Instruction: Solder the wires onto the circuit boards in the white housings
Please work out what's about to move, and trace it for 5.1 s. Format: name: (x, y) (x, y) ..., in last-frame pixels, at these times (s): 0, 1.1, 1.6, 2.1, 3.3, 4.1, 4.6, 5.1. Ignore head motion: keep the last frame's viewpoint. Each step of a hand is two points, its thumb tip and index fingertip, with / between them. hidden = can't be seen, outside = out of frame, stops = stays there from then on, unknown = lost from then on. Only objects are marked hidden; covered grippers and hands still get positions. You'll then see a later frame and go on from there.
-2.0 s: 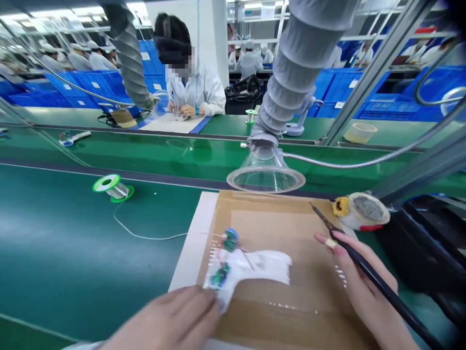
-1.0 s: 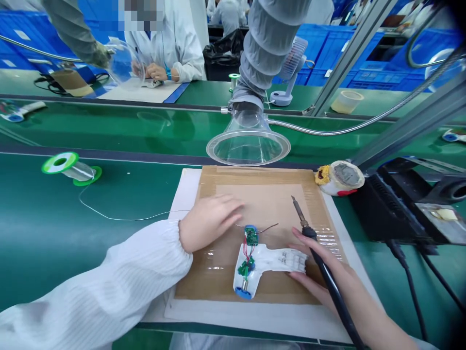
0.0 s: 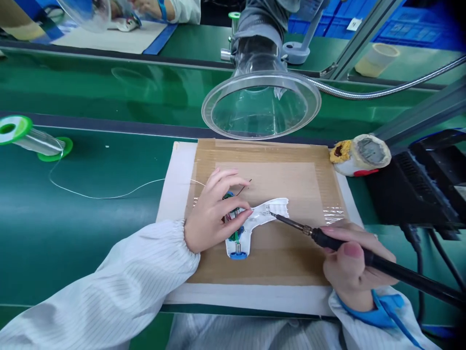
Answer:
black soldering iron: (342, 247) (337, 242) (330, 236) (339, 243) (354, 223) (323, 225) (329, 238) (334, 216)
white housing with circuit board: (250, 220) (251, 220) (252, 220) (252, 219) (248, 218) (255, 208) stops
thin silver solder wire: (142, 187) (145, 186) (146, 185) (146, 186) (135, 178) (146, 177) stops
left hand: (248, 207)/(247, 213) (250, 201)/(250, 207) (250, 202)/(250, 208) (253, 207)/(253, 213) (223, 165)/(231, 161) (251, 205)/(255, 213) stops
right hand: (332, 242)/(315, 235) (322, 235)/(311, 225) (313, 228)/(304, 220) (333, 236)/(314, 229) (347, 235)/(344, 209) (302, 219)/(299, 202) (319, 233)/(304, 226) (313, 215)/(310, 198)

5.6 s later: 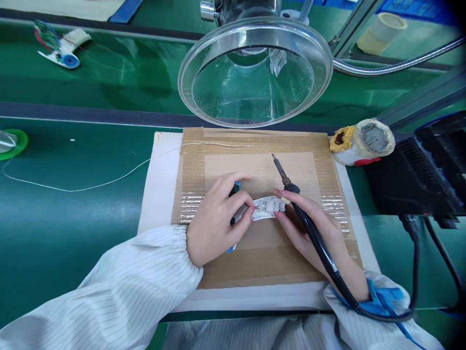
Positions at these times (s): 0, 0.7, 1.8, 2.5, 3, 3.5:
black soldering iron: (306, 219) (345, 234) (341, 212) (325, 238) (324, 227) (322, 216)
white housing with circuit board: (251, 210) (253, 213) (253, 214) (241, 217) (179, 73) (179, 73)
white housing with circuit board: (63, 49) (63, 49) (63, 49) (63, 49) (123, 1) hidden
left hand: (247, 205)/(251, 213) (251, 205)/(255, 214) (251, 205)/(255, 213) (231, 209)/(234, 201) (122, 35)/(118, 37) unknown
right hand: (280, 213)/(280, 194) (346, 230)/(321, 218) (316, 210)/(312, 189) (281, 235)/(292, 221) unknown

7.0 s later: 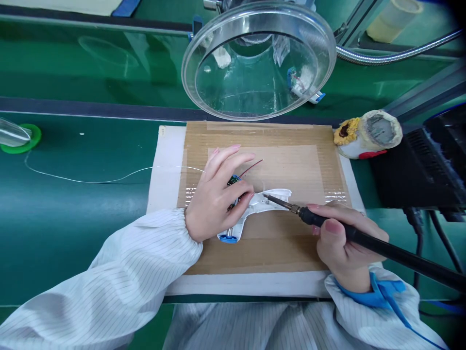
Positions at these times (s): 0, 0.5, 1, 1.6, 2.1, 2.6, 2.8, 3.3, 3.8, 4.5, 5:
black soldering iron: (333, 227) (337, 232) (351, 214) (306, 217) (339, 234) (357, 227) (320, 214) (305, 213) hidden hidden (326, 221)
white housing with circuit board: (248, 206) (248, 207) (245, 206) (255, 203) (253, 204) (255, 202) (254, 202) (255, 204) (256, 204) (255, 204) (259, 203)
left hand: (247, 191)/(249, 196) (248, 197)/(250, 201) (233, 156)/(239, 159) (255, 196)/(257, 202) (252, 197)/(255, 204) (252, 197)/(255, 204) (252, 197)/(255, 204) (253, 198)/(254, 205) (252, 196)/(256, 203) (252, 195)/(256, 203) (253, 199)/(259, 205)
right hand: (316, 219)/(305, 211) (327, 225)/(310, 220) (336, 219)/(329, 193) (282, 206)/(275, 189) (328, 229)/(313, 221) (383, 227)/(348, 205) (291, 203)/(295, 183) (281, 206)/(278, 187) unknown

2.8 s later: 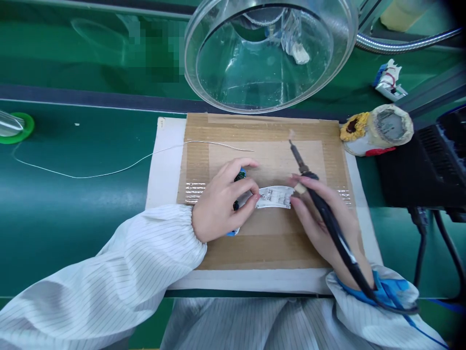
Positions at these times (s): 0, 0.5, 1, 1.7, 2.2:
black soldering iron: (324, 212) (309, 211) hidden hidden (330, 220)
right hand: (294, 200)/(300, 180) (283, 203)/(281, 184) unknown

